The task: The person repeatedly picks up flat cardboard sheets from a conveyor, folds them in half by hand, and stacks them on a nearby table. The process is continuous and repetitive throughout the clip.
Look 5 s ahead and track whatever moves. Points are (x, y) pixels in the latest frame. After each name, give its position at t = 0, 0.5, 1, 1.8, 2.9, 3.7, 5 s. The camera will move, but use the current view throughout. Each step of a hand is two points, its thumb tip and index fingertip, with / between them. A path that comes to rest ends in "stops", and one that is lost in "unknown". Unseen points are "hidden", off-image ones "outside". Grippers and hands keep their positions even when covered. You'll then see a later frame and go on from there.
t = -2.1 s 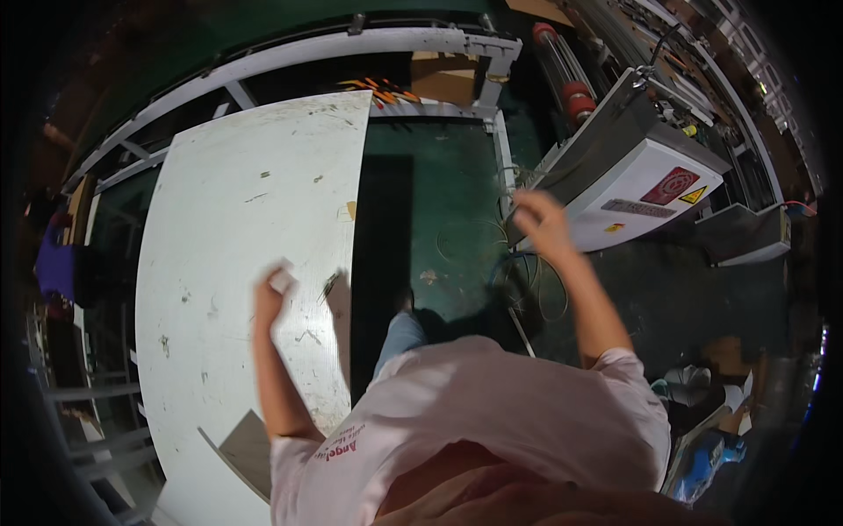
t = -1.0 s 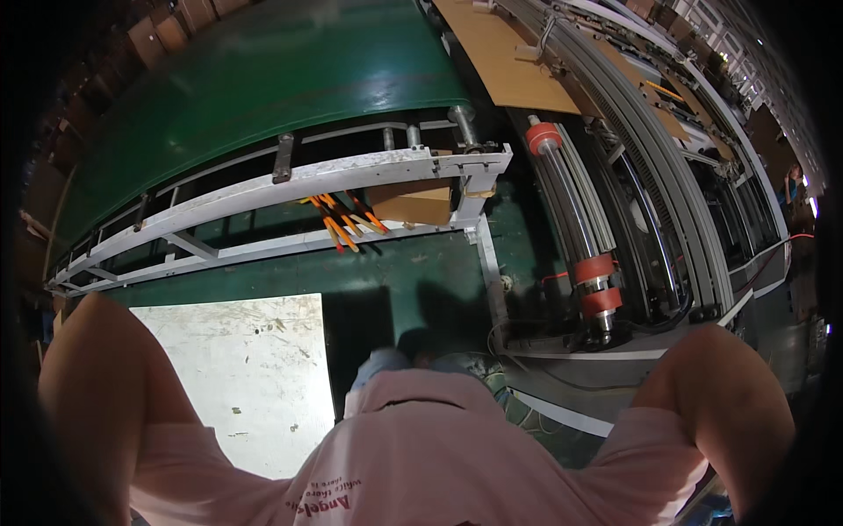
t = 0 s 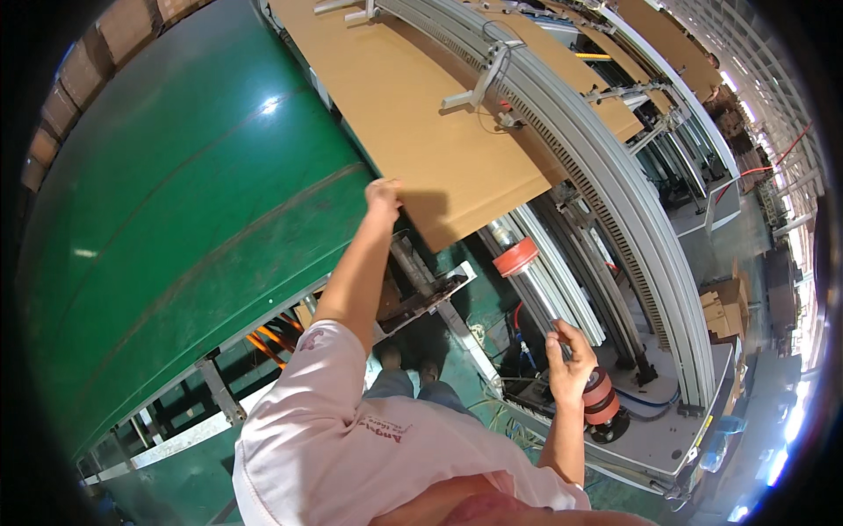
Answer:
brown cardboard sheet: (421, 118) (318, 180) (255, 336) (251, 521) outside outside outside
left hand: (390, 182)/(389, 179) (207, 252)/(211, 253) (131, 440)/(123, 438) outside outside outside outside
right hand: (549, 339)/(559, 322) (519, 258)/(523, 241) (353, 292)/(329, 282) (290, 493)/(289, 482) (351, 525)/(329, 525) (247, 453)/(234, 442) outside

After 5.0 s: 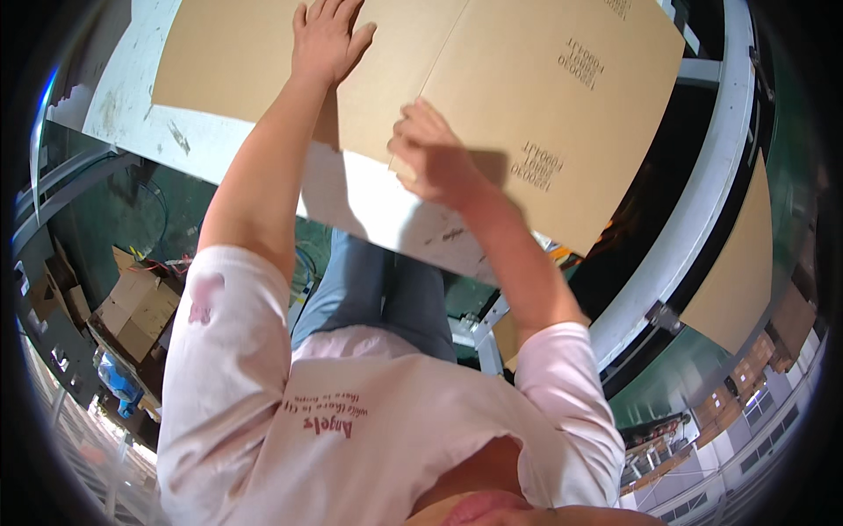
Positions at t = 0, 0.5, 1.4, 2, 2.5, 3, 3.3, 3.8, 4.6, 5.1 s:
brown cardboard sheet: (441, 85) (431, 46) (448, 30) (430, 52) (513, 52) (621, 69) (660, 104) stops
brown cardboard sheet: hidden hidden hidden (719, 351) (719, 351) (776, 240) (796, 268) (804, 343) (736, 169) (536, 69)
left hand: (373, 26)/outside (372, 38)/(362, 1) (374, 43)/(362, 4) (382, 28)/outside (422, 116)/(438, 101) (384, 112)/(392, 98) (389, 109)/(396, 95) (432, 110)/(445, 93) (408, 119)/(429, 97) (421, 169)/(437, 136)
right hand: (408, 166)/(399, 148) (432, 126)/(433, 108) outside (409, 175)/(416, 140) (462, 173)/(469, 160) (717, 243)/(733, 236) (750, 297)/(761, 291) unknown

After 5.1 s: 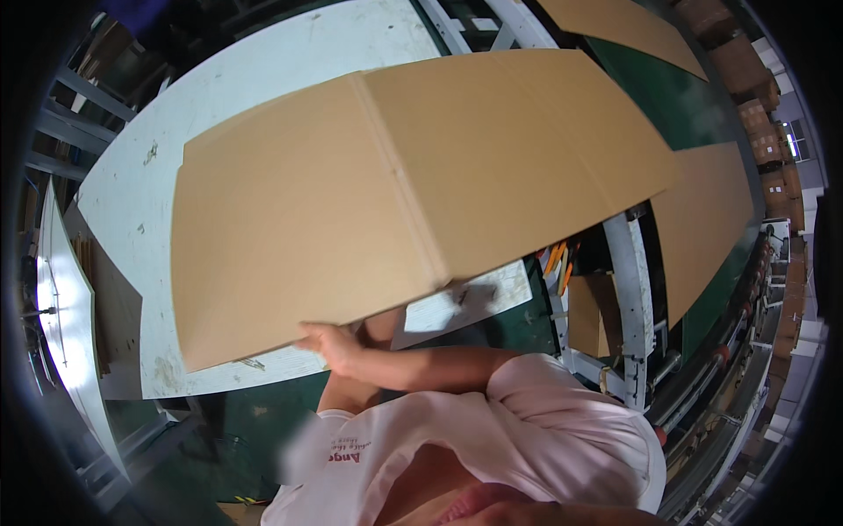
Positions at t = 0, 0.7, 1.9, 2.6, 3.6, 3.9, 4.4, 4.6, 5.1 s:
brown cardboard sheet: (408, 191) (368, 194) (294, 228) (318, 238) (319, 187) (329, 178) (384, 166) stops
left hand: (417, 284)/(409, 258) (318, 336)/(306, 313) (344, 310)/(330, 276) (343, 310)/(331, 277) (310, 96)/(303, 100) (331, 82)/(324, 88) (406, 198)/(398, 171) (407, 215)/(395, 184) (386, 216)/(375, 187)
right hand: (302, 316)/(298, 311) (296, 332)/(290, 346) (464, 267)/(447, 239) (378, 285)/(355, 273) (372, 316)/(354, 297) (391, 314)/(375, 294) (385, 304)/(370, 283) (404, 292)/(395, 275) (659, 214)/(665, 193)

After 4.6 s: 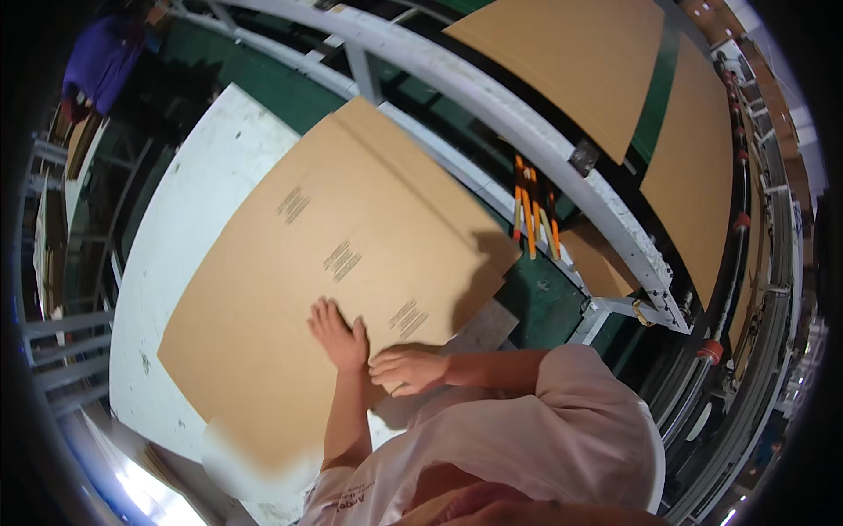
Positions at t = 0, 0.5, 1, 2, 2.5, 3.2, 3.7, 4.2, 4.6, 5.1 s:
brown cardboard sheet: (580, 66) (576, 53) (584, 30) (355, 269) (340, 309) (361, 295) (322, 379) (331, 374) (342, 352) (323, 332)
left hand: (359, 319)/(331, 300) (344, 328)/(318, 310) (352, 321)/(325, 303) (367, 310)/(347, 298) (423, 453)/(416, 444) (381, 404)/(358, 384) (381, 395)/(355, 378) (379, 395)/(355, 380) (302, 364)/(281, 362) (310, 371)/(286, 367)
right hand: (395, 392)/(379, 384) (608, 138)/(603, 113) (725, 17)/(722, 20) (412, 314)/(396, 305) (343, 426)/(344, 429) (574, 210)/(574, 205) (474, 357)/(431, 352) (401, 367)/(378, 372) (389, 405)/(373, 400) (401, 403)/(396, 399)

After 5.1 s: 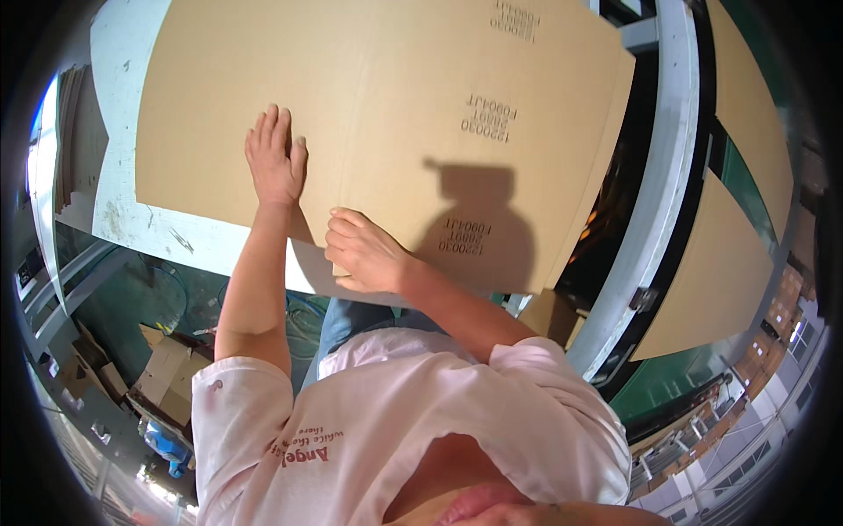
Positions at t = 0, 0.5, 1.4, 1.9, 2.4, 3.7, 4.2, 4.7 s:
brown cardboard sheet: (375, 131) (390, 114) (407, 137) (404, 142) (416, 128) (413, 133) (417, 139) (424, 145)
left hand: (299, 137)/(284, 109) (295, 148)/(279, 118) (293, 112)/(254, 100) (296, 121)/(257, 107) (290, 135)/(251, 117) (295, 127)/(260, 107) (297, 122)/(262, 102) (304, 118)/(267, 100)
right hand: (341, 267)/(342, 259) (461, 7)/(508, 4) (330, 222)/(343, 219) (346, 248)/(359, 248) (515, 5)/(545, 0) (381, 180)/(386, 177) (394, 154)/(401, 152) (394, 189)/(396, 188)

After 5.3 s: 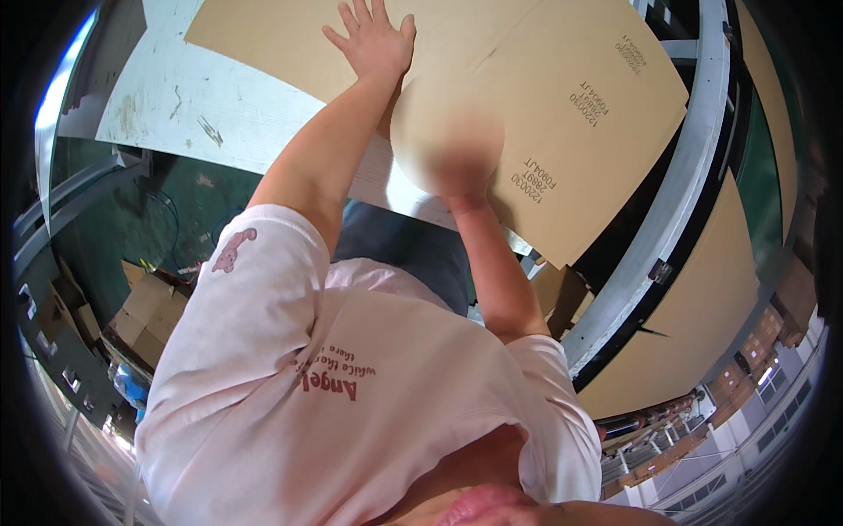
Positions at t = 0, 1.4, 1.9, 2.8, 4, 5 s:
brown cardboard sheet: (468, 85) (473, 43) (480, 36) stops
brown cardboard sheet: (692, 309) (692, 309) (770, 176) (809, 262) (712, 77) (696, 24)
left hand: (407, 20)/outside (441, 139)/(461, 125) (414, 150)/(427, 128) (439, 136)/(453, 114) (447, 134)/(461, 119) (442, 147)/(454, 126)
right hand: (420, 148)/(441, 114) (476, 77)/(476, 62) (722, 177)/(736, 171) unknown

